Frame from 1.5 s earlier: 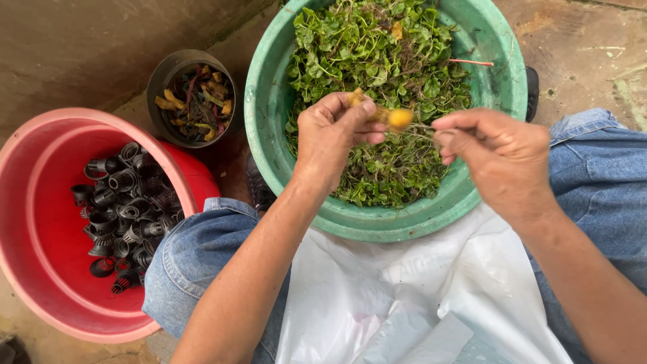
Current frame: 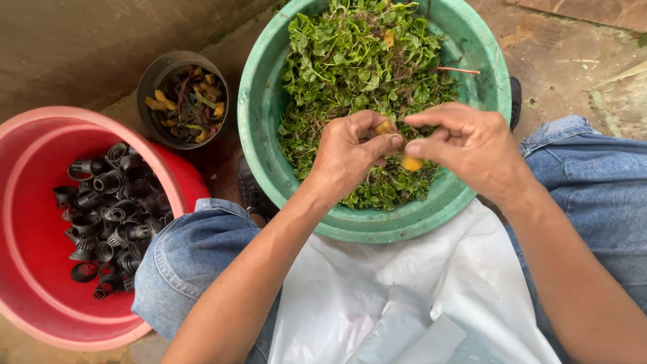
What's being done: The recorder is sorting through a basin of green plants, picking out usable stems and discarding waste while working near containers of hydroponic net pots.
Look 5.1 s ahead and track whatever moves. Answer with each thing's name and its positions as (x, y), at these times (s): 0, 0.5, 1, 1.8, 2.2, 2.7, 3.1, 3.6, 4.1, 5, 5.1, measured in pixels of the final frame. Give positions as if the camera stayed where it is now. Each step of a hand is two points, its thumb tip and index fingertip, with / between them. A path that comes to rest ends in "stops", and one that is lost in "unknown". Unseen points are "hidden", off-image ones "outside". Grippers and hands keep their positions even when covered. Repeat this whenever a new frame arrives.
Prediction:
wilted yellow-brown leaf clump: (394, 140) (422, 146) (402, 146) (389, 162) (395, 160) (397, 156) (394, 147) (395, 148) (388, 146) (389, 156) (384, 156)
left hand: (395, 140)/(392, 131) (357, 123)/(358, 99) (396, 153)/(391, 150) (386, 171)/(383, 166) (395, 165)/(395, 160) (397, 163)/(393, 156) (395, 161)/(381, 161) (393, 158)/(391, 153) (386, 142)/(384, 144) (392, 154)/(387, 152) (386, 151)/(382, 152)
right hand: (416, 146)/(410, 126) (421, 147)/(410, 142) (426, 136)/(427, 126) (459, 109)/(459, 115) (414, 149)/(411, 143) (417, 151)/(411, 140) (436, 128)/(429, 124) (430, 137)/(424, 128) (397, 171)/(399, 155) (396, 164)/(398, 155) (394, 170)/(397, 169)

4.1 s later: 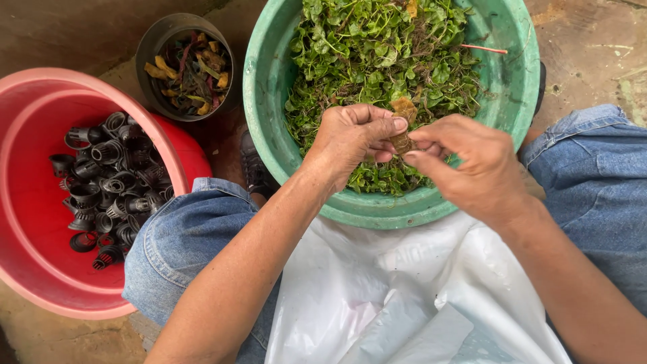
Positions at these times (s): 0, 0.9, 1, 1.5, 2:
wilted yellow-brown leaf clump: (403, 127) (403, 138) (397, 138) (399, 145) (398, 106)
left hand: (401, 123)/(397, 125) (406, 136)/(400, 134) (399, 133)/(395, 133) (397, 140)/(396, 136) (381, 140)/(382, 99)
right hand: (412, 155)/(415, 138) (410, 147)/(414, 137) (408, 154)/(411, 154) (462, 102)/(459, 103) (414, 113)/(408, 114)

